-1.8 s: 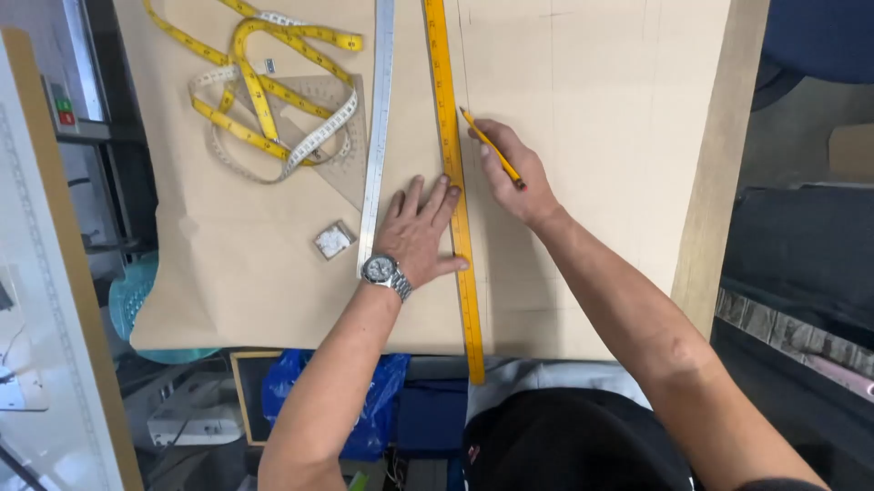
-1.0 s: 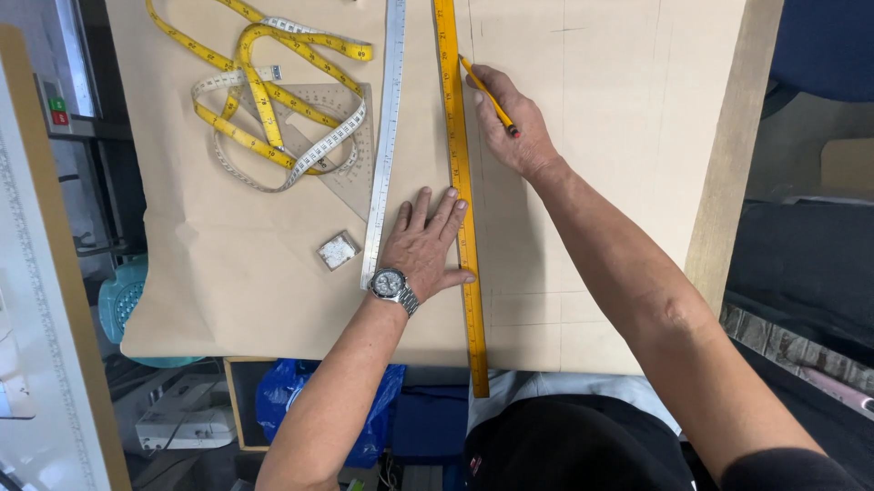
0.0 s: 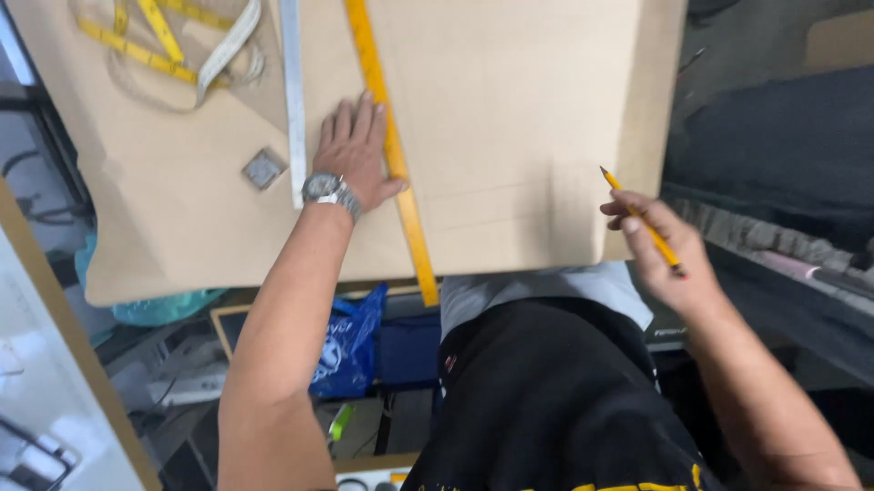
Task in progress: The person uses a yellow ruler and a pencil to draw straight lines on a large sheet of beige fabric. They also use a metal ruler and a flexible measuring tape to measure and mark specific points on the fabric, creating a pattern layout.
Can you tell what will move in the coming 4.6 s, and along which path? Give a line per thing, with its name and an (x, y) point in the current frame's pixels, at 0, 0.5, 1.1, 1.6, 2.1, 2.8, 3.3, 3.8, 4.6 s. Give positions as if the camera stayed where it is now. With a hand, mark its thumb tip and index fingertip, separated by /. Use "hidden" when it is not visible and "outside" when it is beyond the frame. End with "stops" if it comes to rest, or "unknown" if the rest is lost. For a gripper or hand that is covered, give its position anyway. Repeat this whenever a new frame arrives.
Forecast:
yellow pencil: (643, 222) (789, 107) (757, 24) outside outside outside outside outside outside
long yellow ruler: (380, 102) outside outside outside outside outside outside outside outside
curved metal ruler: (292, 75) (292, 75) (292, 75) (292, 75) (292, 75) (292, 75) (292, 75) outside outside
left hand: (404, 184)/(380, 104) (430, 236)/(412, 223) (498, 229)/(474, 225) (624, 91)/(587, 91) outside outside outside outside outside
right hand: (630, 224)/(616, 197) (770, 111)/(771, 118) (767, 47)/(770, 56) outside outside outside outside outside outside

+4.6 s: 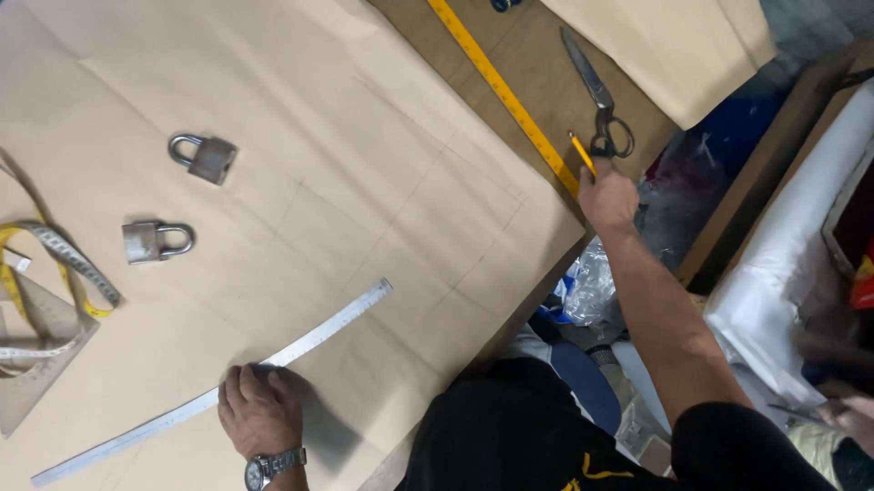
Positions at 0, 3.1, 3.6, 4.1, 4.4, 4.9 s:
yellow pencil: (583, 155) hidden (303, 429) (327, 368) (324, 418) (415, 356)
long yellow ruler: (526, 120) hidden (461, 79) stops
curved metal ruler: (232, 389) (281, 380) (281, 380) (281, 380) (301, 390) (288, 404)
short orange-yellow ruler: hidden outside outside outside (237, 339) (347, 245)
left hand: (269, 378)/(245, 369) outside unknown

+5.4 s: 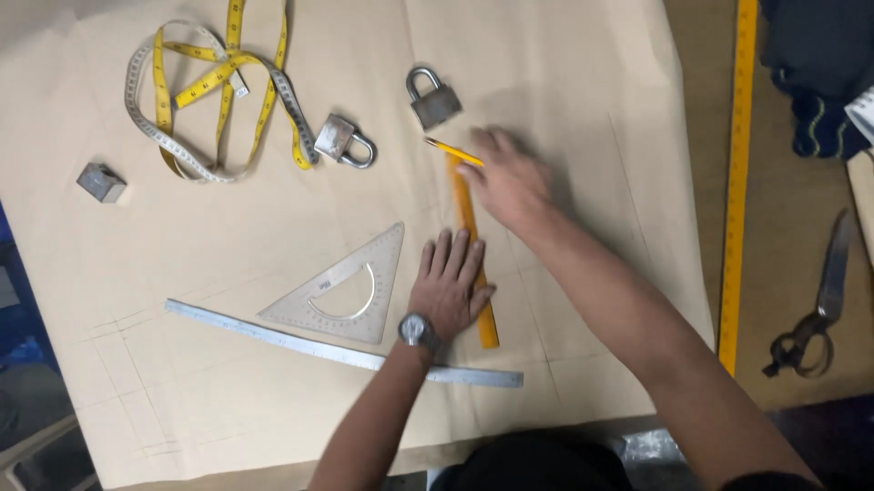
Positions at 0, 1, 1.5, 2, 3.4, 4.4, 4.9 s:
yellow pencil: (457, 153) (600, 192) (538, 177) (525, 168) (626, 268) (552, 217) (533, 176)
short orange-yellow ruler: (472, 250) (486, 180) (486, 183) (486, 181) (511, 260) (503, 232) (503, 234)
left hand: (495, 285)/(484, 239) (507, 233)/(481, 170) (507, 234)/(481, 172) (507, 234)/(482, 172) (520, 278)/(499, 271) (520, 260)/(505, 217) (520, 259)/(505, 216)
right hand: (467, 172)/(476, 136) (587, 180)/(566, 171) (519, 171)/(510, 152) (510, 166)/(507, 159) (612, 252)/(600, 232) (533, 208)/(522, 189) (516, 166)/(503, 154)

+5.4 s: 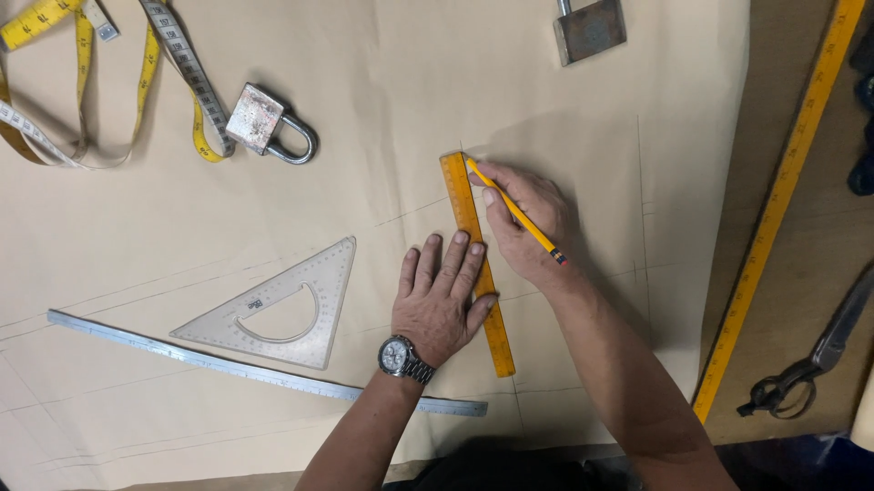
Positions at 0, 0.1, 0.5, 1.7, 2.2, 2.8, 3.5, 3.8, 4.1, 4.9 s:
yellow pencil: (513, 207) (513, 208) (572, 238) (541, 248) (539, 248) (502, 220) (498, 217) (619, 260) (597, 322) (530, 318)
short orange-yellow ruler: (478, 265) (477, 265) (471, 260) (324, 183) (325, 183) (325, 182) (327, 182) (345, 193) (445, 274) (473, 236)
left hand: (495, 294)/(480, 243) (495, 294)/(480, 243) (502, 292)/(461, 237) (331, 183)/(336, 158) (335, 181)/(341, 153) (332, 180)/(338, 157) (334, 180)/(339, 158) (341, 209)/(344, 186) (433, 284)/(430, 262) (490, 273)/(455, 196)
right hand: (490, 189)/(479, 167) (487, 188)/(478, 167) (553, 213)/(543, 184) (516, 225)/(506, 202) (516, 226)/(506, 201) (478, 201)/(466, 181) (474, 194)/(462, 179) (567, 231)/(543, 217) (571, 296)/(559, 278) (506, 298)/(497, 269)

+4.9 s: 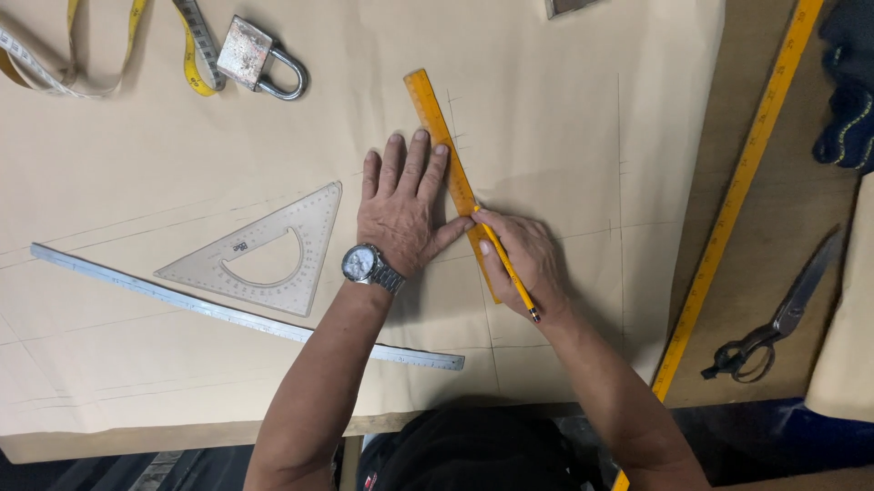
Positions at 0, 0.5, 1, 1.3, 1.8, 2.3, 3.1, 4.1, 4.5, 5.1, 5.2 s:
yellow pencil: (507, 263) (509, 262) (509, 250) (502, 230) (518, 189) (555, 258) (535, 238) (496, 144) (488, 144) (477, 159) (535, 179)
short orange-yellow ruler: (457, 187) (457, 190) (458, 187) (457, 188) (455, 189) (473, 225) (468, 214) (469, 219) (469, 222) (472, 225) (471, 230)
left hand: (472, 225)/(441, 146) (471, 226)/(441, 146) (470, 227)/(440, 147) (471, 226)/(442, 148) (471, 226)/(441, 150) (485, 261)/(457, 189) (478, 251)/(451, 177) stops
right hand: (485, 244)/(478, 215) (485, 245)/(477, 212) (488, 232)/(478, 203) (481, 212)/(470, 189) (475, 178)/(469, 172) (532, 248)/(514, 221) (511, 227)/(497, 200) (469, 134)/(456, 115) (462, 133)/(448, 116) (469, 135)/(465, 115) (517, 151)/(511, 116)

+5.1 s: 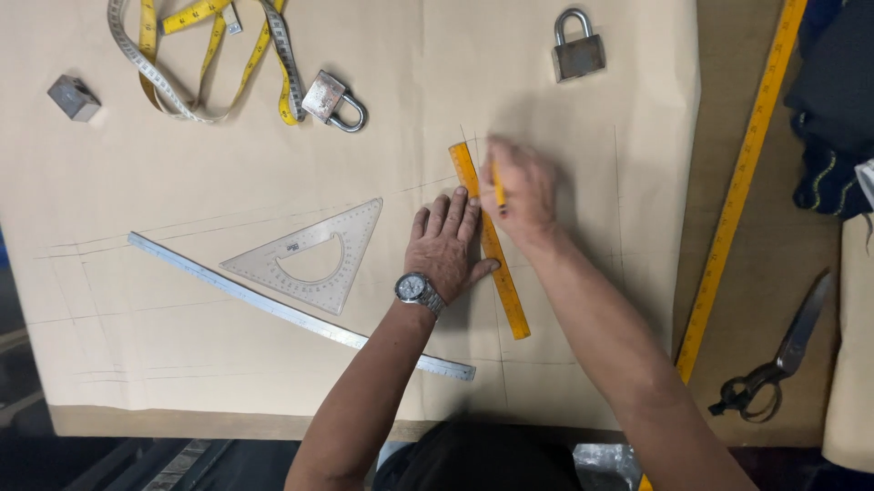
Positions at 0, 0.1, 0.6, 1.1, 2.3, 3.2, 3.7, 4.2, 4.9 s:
yellow pencil: (497, 181) (543, 196) (539, 405) (538, 401) (395, 320) (424, 207) (417, 194) stops
short orange-yellow ruler: (490, 241) (489, 246) (476, 286) (366, 346) (523, 250) (522, 212) stops
left hand: (498, 267)/(473, 203) (499, 266)/(474, 202) (483, 304)/(484, 247) (379, 351)/(381, 328) (402, 324)/(407, 311) (416, 225)/(433, 207) (428, 215)/(429, 199) stops
right hand: (491, 162)/(489, 146) (529, 173)/(525, 145) (535, 387)/(547, 365) (533, 386)/(548, 364) (526, 256)/(603, 241) (566, 224)/(605, 199) (575, 215)/(622, 195) (541, 212)/(616, 210) (529, 206)/(617, 210)

